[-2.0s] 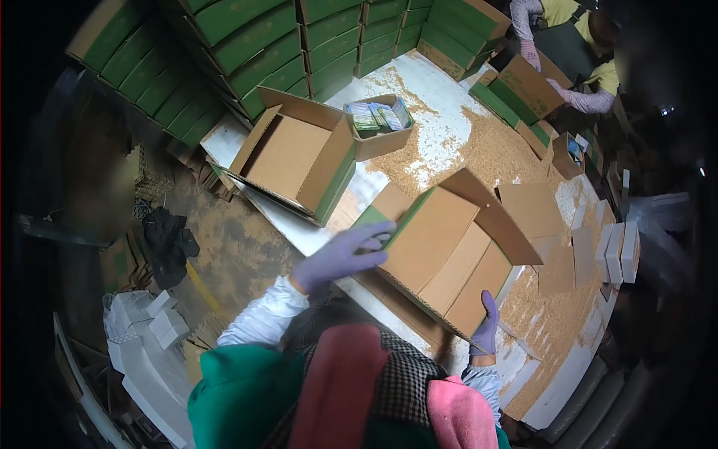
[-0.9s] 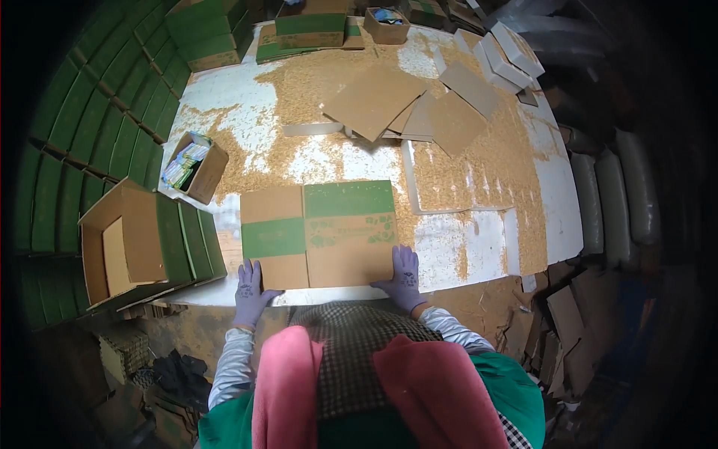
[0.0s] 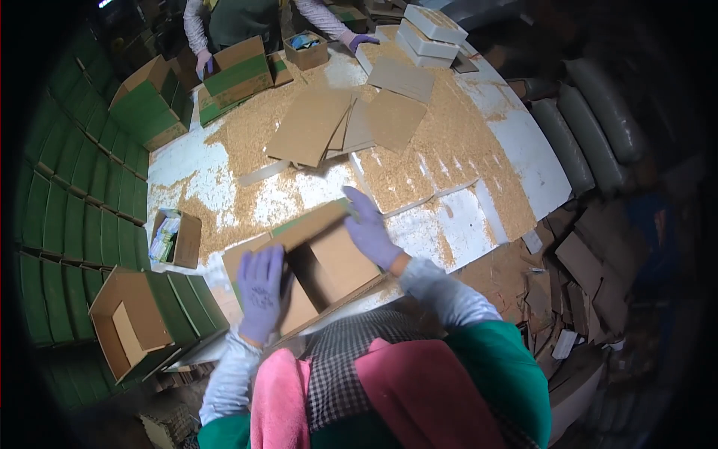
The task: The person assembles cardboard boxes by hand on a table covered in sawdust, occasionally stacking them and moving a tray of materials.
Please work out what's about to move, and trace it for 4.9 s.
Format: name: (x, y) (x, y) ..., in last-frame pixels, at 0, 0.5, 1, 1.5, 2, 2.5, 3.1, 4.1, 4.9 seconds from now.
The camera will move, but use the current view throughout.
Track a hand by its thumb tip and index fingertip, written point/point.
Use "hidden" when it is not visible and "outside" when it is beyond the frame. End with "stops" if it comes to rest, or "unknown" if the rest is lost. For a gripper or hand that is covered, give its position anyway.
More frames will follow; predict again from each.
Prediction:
green and brown cardboard box: (314, 264) (290, 271) (280, 271) (278, 285) (282, 257) (314, 256) (314, 256) (315, 251) (108, 315)
foam tray filled with sawdust: (395, 180) (395, 180) (395, 180) (389, 179) (345, 226) (310, 258) (301, 239) hidden hidden
brown cardboard sheet: (395, 120) (395, 120) (395, 120) (395, 120) (395, 120) (395, 120) (407, 129) (317, 252) (106, 312)
small printed packet: hidden hidden hidden hidden hidden (168, 230) (248, 217) hidden hidden
left hand: (291, 275)/(279, 247) (262, 290)/(241, 258) (233, 298)/(210, 279) (229, 309)/(208, 293) (245, 252)/(236, 241) (175, 220)/(171, 219) (242, 228)/(239, 226) (292, 274)/(276, 261) (136, 367)/(132, 358)
right hand: (334, 218)/(352, 187) (353, 261)/(351, 249) (250, 324)/(249, 309) (394, 188)/(400, 187) (401, 204)/(410, 183) (354, 239)/(365, 208) (412, 148)/(436, 158) (341, 266)/(330, 240) (135, 279)/(140, 253)

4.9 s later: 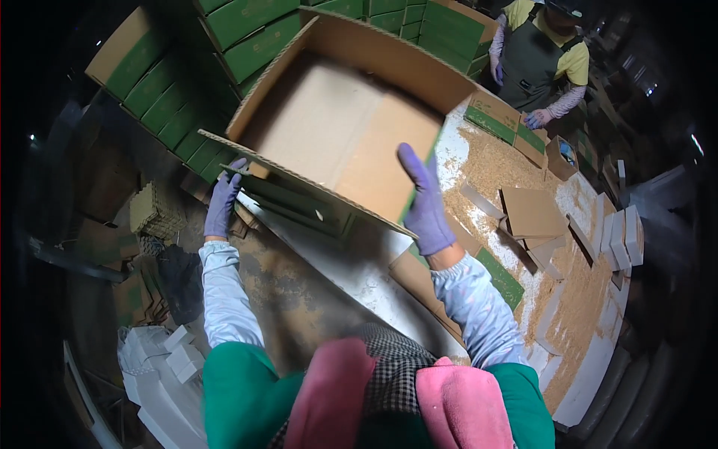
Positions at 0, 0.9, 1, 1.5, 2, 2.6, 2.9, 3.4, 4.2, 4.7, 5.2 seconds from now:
green and brown cardboard box: (337, 129) (307, 137) stops
green and brown cardboard box: (454, 281) (496, 298) (514, 305) (543, 324) (527, 315) (524, 304) (471, 289) (482, 286) (487, 293) (488, 302) (488, 302)
foam tray filled with sawdust: (556, 382) (556, 382) (556, 382) (556, 382) (556, 382) (556, 382) (556, 382) (553, 389) (480, 294) (489, 297) (486, 299)
small printed packet: hidden hidden hidden hidden hidden hidden hidden hidden hidden (383, 143) (479, 183)
left hand: (241, 173)/(242, 163) (404, 295)/(404, 265) (411, 286)/(411, 258) (478, 313)/(497, 282) (491, 303)/(503, 294) (442, 239)/(440, 225) (415, 251)/(417, 240) (436, 246)/(443, 227) (460, 261)/(450, 245) (378, 148)/(369, 143) (454, 185)/(453, 185)
right hand: (404, 153)/(404, 140) (471, 349)/(500, 343) (486, 348)/(512, 340) (517, 292)/(549, 284) (529, 335)/(549, 322) (462, 301)/(476, 275) (563, 374)/(568, 383) (549, 409)/(547, 407) (504, 312)/(518, 305) (516, 311)/(517, 312) (498, 224)/(516, 211)

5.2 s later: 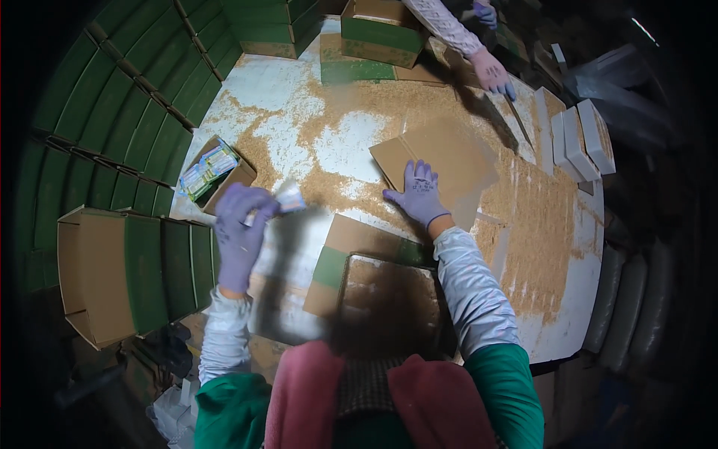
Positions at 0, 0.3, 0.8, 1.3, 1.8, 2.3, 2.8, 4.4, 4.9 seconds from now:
green and brown cardboard box: (390, 309) (390, 309) (391, 289) (387, 295) (282, 268) (60, 301) (58, 314) stops
green and brown cardboard box: (353, 256) (353, 256) (353, 256) (353, 256) (353, 256) (353, 256) (387, 286) (395, 301) (363, 309)
foam tray filled with sawdust: (518, 275) (518, 275) (518, 275) (518, 275) (518, 275) (518, 275) (518, 275) (518, 275) (501, 269)
brown cardboard sheet: (430, 163) (380, 219) (389, 288) (383, 293) (354, 225) hidden hidden hidden hidden
small printed packet: (288, 200) (395, 330) hidden hidden hidden hidden hidden hidden hidden
left hand: (272, 205)/(270, 206) (316, 287)/(315, 261) (364, 315)/(358, 291) (372, 301)/(340, 266) (146, 346)/(120, 321) (85, 309)/(78, 303) (327, 312)/(313, 279) (305, 300)/(297, 276) (288, 308)/(271, 278)
right hand: (389, 192)/(410, 163) (452, 261)/(441, 255) (423, 313)/(426, 310) (401, 305)/(411, 275) (391, 308)/(395, 260) (103, 272)/(149, 199) (409, 340)/(440, 318) (391, 360)/(397, 318) (508, 290)/(501, 286)

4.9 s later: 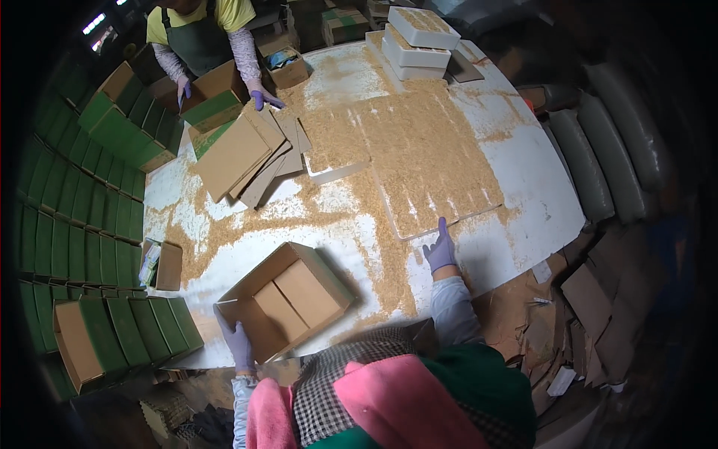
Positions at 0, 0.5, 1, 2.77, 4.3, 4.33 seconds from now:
green and brown cardboard box: (286, 301) (301, 283) (302, 271) (330, 274) (50, 265) (50, 267)
foam tray filled with sawdust: (417, 204) (402, 205) (335, 266) hidden hidden hidden
brown cardboard sheet: (233, 157) (233, 157) (233, 157) (312, 282) hidden hidden
left hand: (237, 325)/(214, 305) (250, 294)/(231, 268) (261, 259)/(263, 244) (297, 304)/(297, 288) (83, 373)/(83, 360) (84, 372)/(83, 361)
right hand: (437, 219)/(436, 221) (442, 227)/(434, 220) (354, 261)/(378, 230) (351, 313)/(340, 302) (70, 264)/(80, 255) (70, 266)/(77, 255)

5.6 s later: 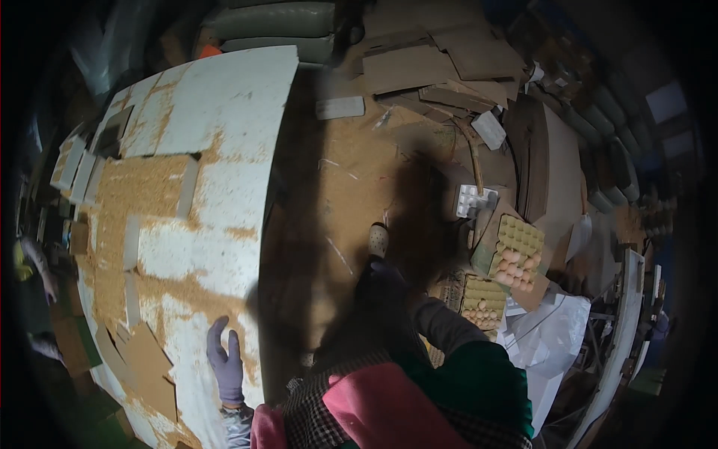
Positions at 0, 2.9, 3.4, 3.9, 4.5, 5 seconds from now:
green and brown cardboard box: hidden (209, 384) (180, 396) (180, 411) (177, 395) (174, 390)
brown cardboard sheet: hidden (176, 334) (141, 360) stops
left hand: (230, 336)/(224, 323) (257, 409)/(235, 426) (248, 445)/(234, 448) (220, 408)/(188, 394) (192, 401)/(171, 391) (214, 435)/(210, 427)
right hand: (379, 264)/(374, 268) (179, 340)/(174, 341) (199, 349)/(173, 324) (168, 402)/(128, 360) (167, 373)/(151, 349) (212, 445)/(188, 433)

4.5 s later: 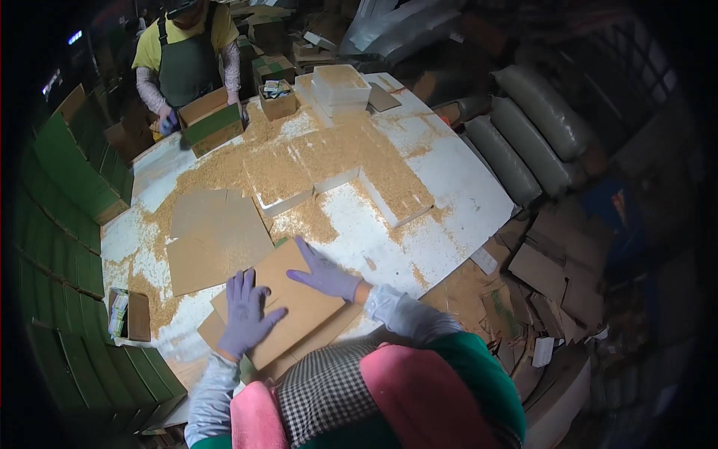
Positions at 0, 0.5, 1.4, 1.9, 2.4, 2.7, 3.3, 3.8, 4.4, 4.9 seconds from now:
green and brown cardboard box: (280, 303) (268, 294) (264, 305) (269, 295) (270, 318) (273, 308) (273, 308) (273, 308) (267, 304) (255, 307)
foam tray filled with sawdust: (397, 193) (397, 193) (330, 244) (275, 287) (275, 303) (287, 304) (271, 309) (271, 309) hidden hidden
brown cardboard sheet: (241, 233) (241, 233) (241, 233) (241, 233) (241, 233) (241, 233) (255, 231) (225, 256) (268, 305) hidden
small printed packet: hidden hidden hidden hidden hidden hidden (119, 295) (248, 318) hidden hidden
left hand: (276, 318)/(265, 291) (214, 345)/(212, 334) (237, 323)/(217, 319) (237, 292)/(220, 285) (227, 318)/(217, 309) (182, 306)/(183, 300) (127, 303)/(127, 305) (218, 325)/(208, 308) (229, 336)/(209, 326) (236, 334)/(217, 325)
right hand: (296, 284)/(297, 255) (243, 359)/(226, 327) (406, 198)/(412, 189) (298, 242)/(290, 221) (300, 278)/(301, 247) (315, 279)/(317, 264) (261, 248)/(277, 225) (267, 261)/(242, 261) (298, 285)/(290, 262) (278, 279)/(274, 256)

